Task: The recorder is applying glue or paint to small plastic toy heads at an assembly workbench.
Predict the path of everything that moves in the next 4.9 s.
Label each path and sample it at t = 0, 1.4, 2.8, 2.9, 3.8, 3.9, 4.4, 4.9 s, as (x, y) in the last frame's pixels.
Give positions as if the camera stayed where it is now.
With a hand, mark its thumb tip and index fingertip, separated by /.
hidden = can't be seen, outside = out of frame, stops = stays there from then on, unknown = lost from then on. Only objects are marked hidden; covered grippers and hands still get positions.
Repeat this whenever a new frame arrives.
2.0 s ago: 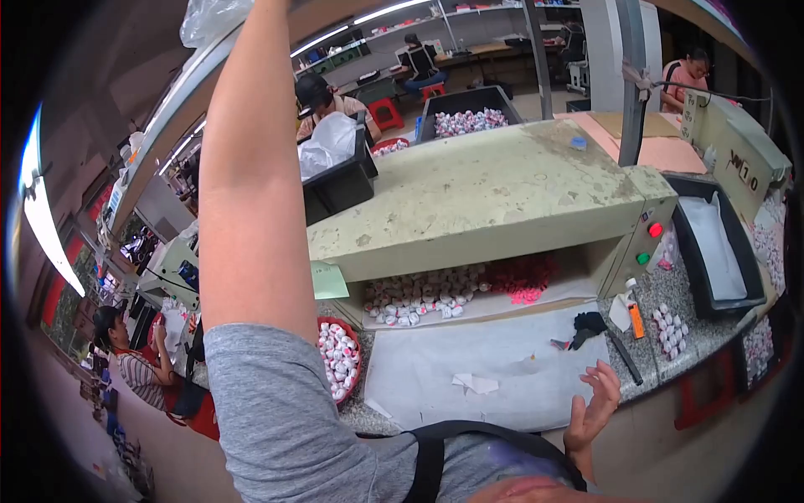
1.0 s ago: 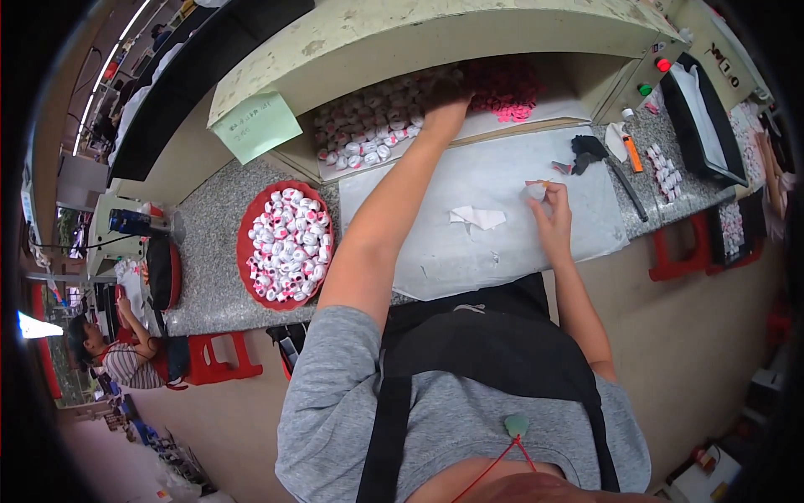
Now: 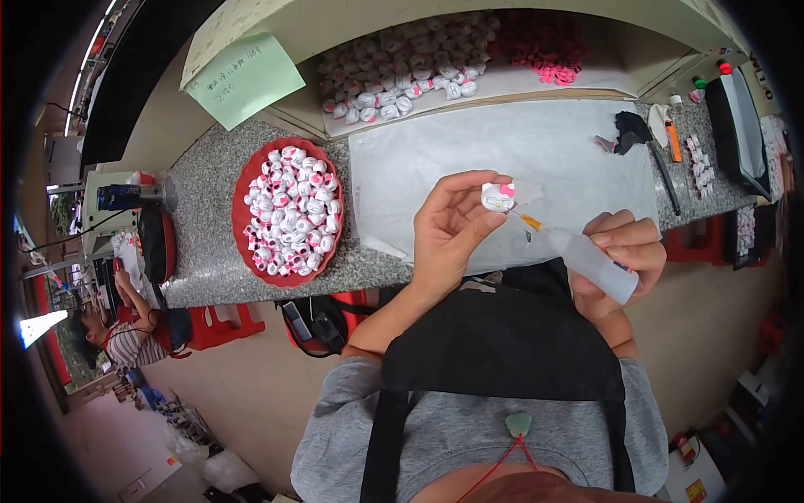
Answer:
glue bottle with orange needle tip: (590, 260) hidden (576, 284) (576, 286) (558, 290) (559, 287) (586, 157) (515, 53)
white toy head with pink bow: (498, 196) (504, 208) (504, 208) (503, 208) (503, 209) (503, 208) (429, 171) (414, 178)
left hand: (500, 216)/(486, 171) (507, 230)/(495, 184) (506, 231)/(494, 186) unknown

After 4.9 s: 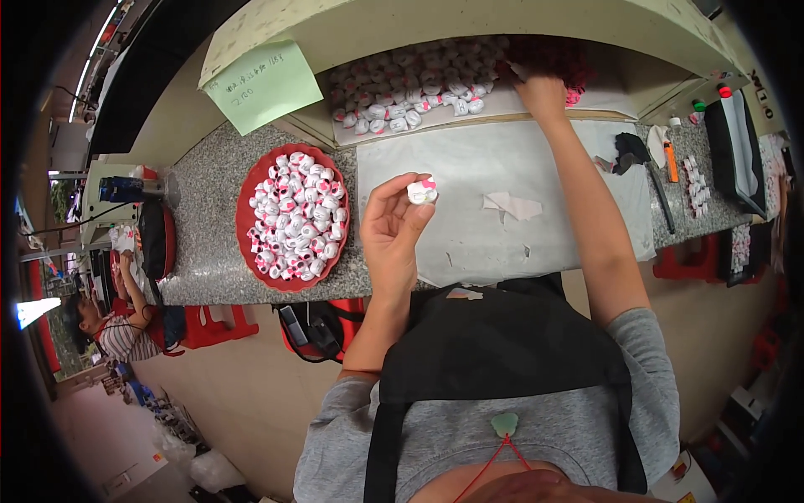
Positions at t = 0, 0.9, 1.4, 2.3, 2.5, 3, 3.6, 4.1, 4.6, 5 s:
glue bottle with orange needle tip: (521, 73) (575, 224) (572, 227) (564, 328) (555, 347) (470, 312) (468, 275) (641, 236) (651, 257) (606, 258)
white toy head with pink bow: (422, 191) (516, 204) (518, 214) (522, 311) (516, 328) (440, 293) (440, 274) hidden hidden hidden
pink toy sunglasses: hidden (521, 218) (519, 224) (522, 318) (517, 334) (441, 300) (443, 281) hidden hidden hidden
black rag: (629, 151) (629, 151) (629, 151) (629, 151) (629, 151) (629, 151) (629, 151) (629, 151) (634, 160) (612, 200)
left hand: (431, 210)/(411, 177) (509, 215)/(520, 188) (516, 232)/(522, 202) (513, 323)/(520, 304) (506, 340)/(513, 320) (433, 306)/(434, 278) (434, 287)/(432, 270) (396, 197)/(395, 179) (626, 163)/(620, 160) (601, 218)/(601, 211)
right hand: (512, 77)/(520, 65) (534, 226)/(538, 221) (532, 229)/(539, 218) (522, 321)/(527, 295) (517, 338)/(520, 314) (448, 305)/(444, 279) (449, 283)/(440, 260) (632, 228)/(633, 212) (649, 245)/(649, 228) (601, 240)/(603, 226)

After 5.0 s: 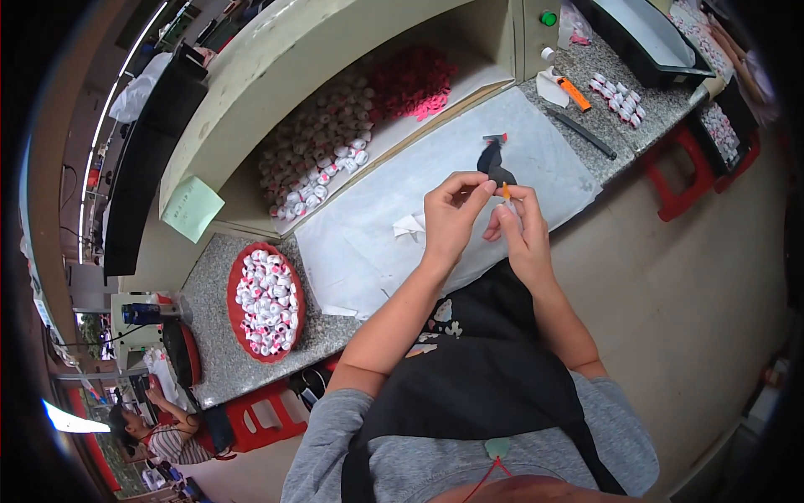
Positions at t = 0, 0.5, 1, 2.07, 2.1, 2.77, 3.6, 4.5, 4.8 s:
glue bottle with orange needle tip: (510, 221) (488, 253) (495, 253) (527, 266) (529, 265) (520, 182) (514, 165) stops
black rag: (494, 165) (473, 196) (485, 197) (510, 78) (513, 74) (501, 94) stops
pile of white toy heads: (317, 145) (317, 145) (317, 145) (317, 145) (317, 145) (312, 158) (325, 153) (311, 168) (304, 175)
pile of pink toy sunglasses: (413, 84) (413, 84) (413, 84) (413, 84) (413, 84) (413, 84) (413, 84) (396, 106) (378, 110)
left hand: (492, 188)/(491, 182) (467, 221)/(469, 214) (475, 220)/(477, 216) (501, 77)/(496, 71) (503, 77)/(496, 68) (369, 148)/(365, 134) (355, 96)/(355, 90) (360, 104)/(358, 98) (367, 118)/(361, 101)
right hand: (503, 208)/(501, 194) (483, 233)/(478, 231) (489, 235)/(486, 235) (526, 241)/(518, 251) (526, 241)/(518, 250) (517, 180)/(520, 160) (547, 180)/(568, 150) (363, 63)/(364, 47) (355, 78)/(354, 63)

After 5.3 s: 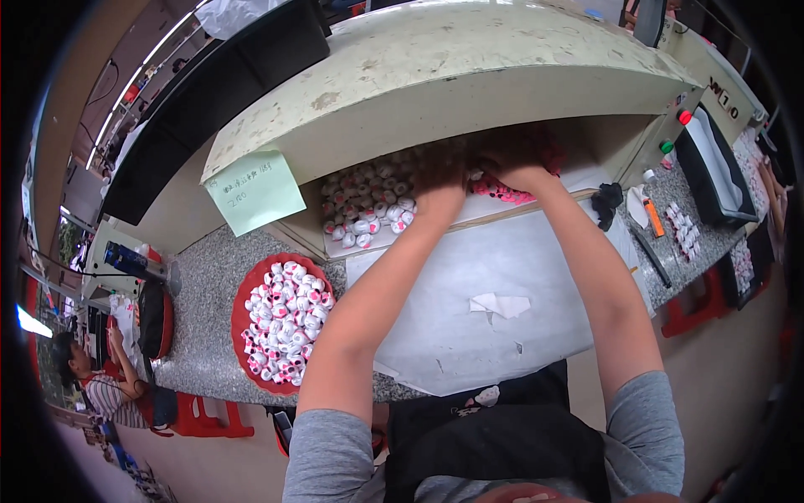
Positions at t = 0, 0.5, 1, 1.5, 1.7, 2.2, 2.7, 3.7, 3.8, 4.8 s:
pile of white toy heads: (383, 195) (389, 197) (389, 192) (383, 198) (389, 190) (392, 199) (395, 195) (408, 214) stops
left hand: (470, 172)/(462, 147) (524, 190)/(504, 149) (411, 216)/(404, 203) (433, 256)/(420, 222) (414, 240)/(379, 210) (417, 231)/(397, 207) (420, 220)/(397, 203) (402, 231)/(373, 211) (407, 233)/(378, 211) (461, 269)/(458, 236)
right hand: (488, 162)/(481, 148) (517, 139)/(524, 115) (461, 153)/(456, 141) (466, 191)/(448, 179) (477, 127)/(474, 114) (460, 118)/(466, 99) (450, 162)/(451, 138) (466, 167)/(460, 151) (466, 154)/(462, 137) (527, 254)/(522, 237)

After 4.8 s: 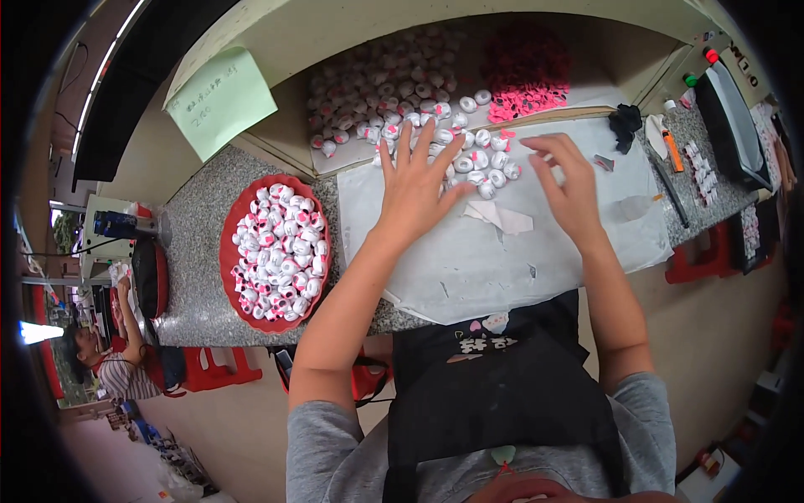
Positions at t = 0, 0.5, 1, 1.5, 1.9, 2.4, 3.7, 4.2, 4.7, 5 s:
glue bottle with orange needle tip: (634, 207) (634, 207) (586, 238) (548, 279) (545, 279) (549, 283) (538, 281) (595, 202) (522, 140) (551, 179)
white toy head with pink bow: hidden hidden (479, 219) (479, 227) (486, 229) (483, 230) (491, 234) (470, 226) stops
pile of white toy heads: (404, 107) (408, 133) stops
left hand: (465, 179)/(461, 142) (505, 175)/(517, 158) (481, 233)/(475, 204) (481, 246)/(473, 207) (487, 246)/(478, 208) (483, 249)/(478, 209) (496, 254)/(491, 217) (476, 243)/(463, 205) stops
right hand: (541, 164)/(535, 145) (637, 213)/(656, 199) (590, 252)/(593, 223) (546, 310)/(576, 277) (534, 309)/(569, 278) (535, 310)/(576, 284) (526, 310)/(562, 282) (583, 210)/(600, 190) (522, 142)/(517, 125) (525, 190)/(519, 166)

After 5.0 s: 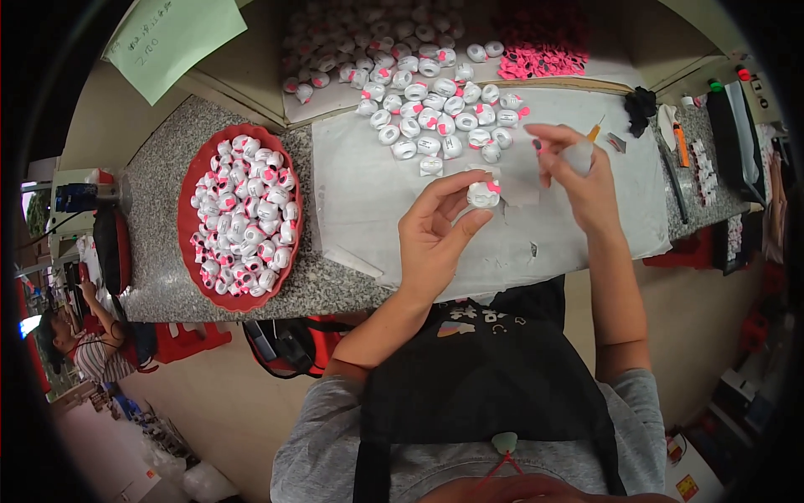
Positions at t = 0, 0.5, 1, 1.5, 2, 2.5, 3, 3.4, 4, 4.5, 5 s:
glue bottle with orange needle tip: (578, 155) (579, 218) (573, 222) (562, 231) (556, 230) (556, 229) (627, 200) (521, 187) (567, 221) (540, 234) (544, 242)
white toy head with pink bow: (484, 194) (487, 192) (505, 206) (502, 214) (514, 230) (515, 228) (473, 194) (450, 195) (480, 210) (494, 223) (493, 230)
pink toy sunglasses: (538, 145) (529, 214) (511, 224) (506, 224) (516, 240) (517, 238) (482, 203) (459, 203) (488, 219) (495, 233) (494, 240)
white tissue: (518, 191) (518, 191) (518, 191) (518, 191) (518, 191) (518, 191) (518, 191) (488, 175) (514, 215) (501, 193) (501, 193)
left hand: (489, 215)/(476, 172) (491, 216)/(479, 174) (499, 224)/(499, 191) (500, 234)/(501, 198) (505, 243)/(510, 217) (505, 238)/(510, 216) (471, 206)/(469, 178) (445, 208)/(437, 183) (475, 219)/(470, 193) (486, 237)/(482, 206) (490, 249)/(483, 214)
right hand: (542, 161)/(538, 133) (538, 215)/(541, 199) (526, 228)/(536, 218) (523, 231)/(534, 206) (514, 246)/(514, 211) (514, 245)/(514, 211) (586, 192)/(587, 175) (509, 193)/(513, 177) (525, 214)/(528, 199) (503, 239)/(496, 202) (506, 245)/(499, 213)

